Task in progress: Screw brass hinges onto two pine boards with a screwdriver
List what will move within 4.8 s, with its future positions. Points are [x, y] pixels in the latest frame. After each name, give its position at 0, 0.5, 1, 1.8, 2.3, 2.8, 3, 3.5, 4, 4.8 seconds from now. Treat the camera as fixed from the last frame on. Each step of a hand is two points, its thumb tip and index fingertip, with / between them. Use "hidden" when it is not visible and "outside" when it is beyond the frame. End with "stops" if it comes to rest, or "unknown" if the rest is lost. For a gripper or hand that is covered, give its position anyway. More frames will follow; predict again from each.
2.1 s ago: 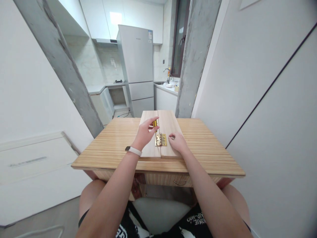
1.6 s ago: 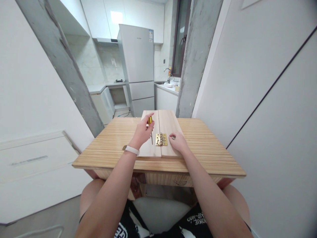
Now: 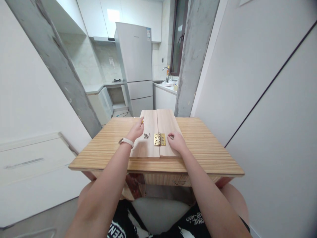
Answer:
yellow and black screwdriver: hidden [157, 125] [159, 128] [161, 129] stops
left hand: [144, 124]/[145, 118] [160, 123]/[160, 119] [162, 125]/[161, 122] [164, 129]/[168, 123] [164, 130]/[169, 124] [167, 129]/[171, 121] [166, 129]/[171, 122] [165, 128]/[169, 124] [167, 129]/[170, 124] [164, 128]/[166, 123]

